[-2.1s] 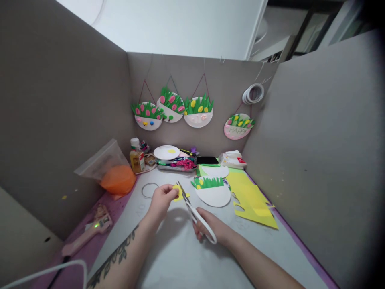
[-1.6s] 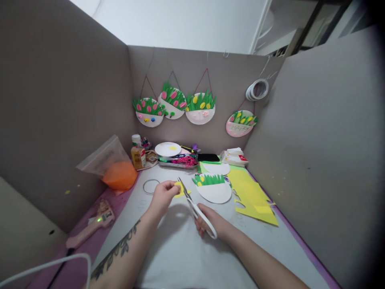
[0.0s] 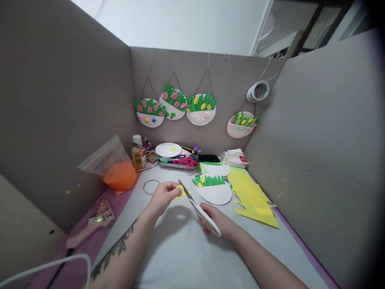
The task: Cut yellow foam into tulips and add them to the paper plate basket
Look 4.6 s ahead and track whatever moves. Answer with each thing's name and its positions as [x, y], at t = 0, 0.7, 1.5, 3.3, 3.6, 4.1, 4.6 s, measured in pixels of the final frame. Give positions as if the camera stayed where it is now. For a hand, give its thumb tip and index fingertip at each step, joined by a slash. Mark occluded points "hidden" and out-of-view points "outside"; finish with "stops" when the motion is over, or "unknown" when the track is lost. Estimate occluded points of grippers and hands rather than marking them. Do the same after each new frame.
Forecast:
white-handled scissors: [197, 207] [197, 209] [196, 208] [246, 194] stops
yellow foam scrap: [181, 191] [181, 193] [182, 194] [177, 198] stops
yellow foam tulip cutout: hidden hidden hidden [161, 176] [162, 177] [173, 181] [177, 186]
left hand: [182, 191]/[181, 192] [182, 191]/[180, 194] [181, 192]/[180, 196] [162, 175]/[160, 176] [166, 176]/[163, 178] [174, 181]/[174, 181] [163, 180]/[162, 180]
right hand: [203, 226]/[202, 218] [204, 229]/[201, 220] [205, 227]/[203, 219] [177, 248]/[162, 222] [176, 189]/[173, 183] [177, 181]/[178, 185] [179, 183]/[179, 186]

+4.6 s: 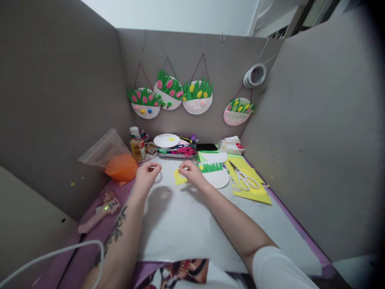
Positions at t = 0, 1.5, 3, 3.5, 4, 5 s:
yellow foam tulip cutout: [177, 173] [167, 190] stops
thin white tape strip: hidden [173, 170] [151, 164] [168, 181] [166, 184] hidden
left hand: [163, 168]/[162, 168] [168, 176]/[168, 177] [152, 170]/[153, 170] [167, 193]/[171, 185] [164, 183]/[163, 185] [166, 177]/[169, 180]
right hand: [179, 170]/[179, 172] [181, 167]/[178, 162] [180, 170]/[179, 172] [175, 189]/[170, 181] [174, 188]/[170, 180] [173, 178]/[174, 179]

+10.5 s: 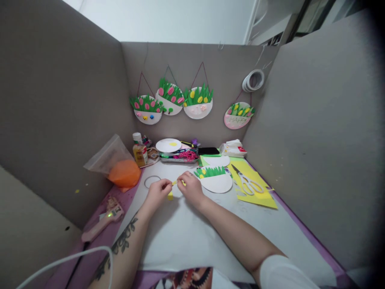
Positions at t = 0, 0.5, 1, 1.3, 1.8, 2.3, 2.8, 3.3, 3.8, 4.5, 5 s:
small yellow foam petal: [174, 183] [171, 180] [174, 180] [174, 180] [174, 180] [173, 185] [169, 193] stops
left hand: [170, 185]/[173, 188] [168, 184]/[168, 187] [172, 184]/[172, 184] [172, 184]/[172, 186] [171, 184]/[171, 187] [166, 185]/[166, 187] [164, 194]/[166, 194] [164, 196]/[165, 197] [165, 200]/[166, 198] stops
right hand: [180, 179]/[178, 181] [177, 183]/[173, 181] [176, 179]/[177, 179] [176, 179]/[177, 178] [177, 178]/[178, 178] [176, 182]/[176, 184] [171, 188]/[170, 192] stops

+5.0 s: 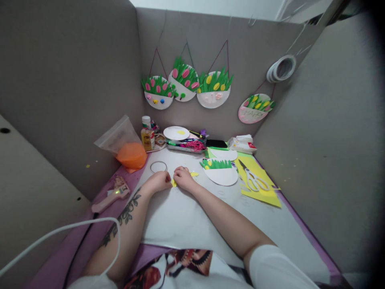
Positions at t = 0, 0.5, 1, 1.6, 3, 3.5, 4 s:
left hand: [169, 185]/[170, 182] [170, 184]/[170, 182] [170, 184]/[170, 181] [170, 184]/[170, 182] [168, 182]/[170, 181] [167, 179]/[169, 180] [165, 177]/[169, 179]
right hand: [175, 176]/[173, 179] [175, 176]/[173, 179] [176, 175]/[174, 177] [179, 178]/[172, 179] [177, 183]/[174, 183] stops

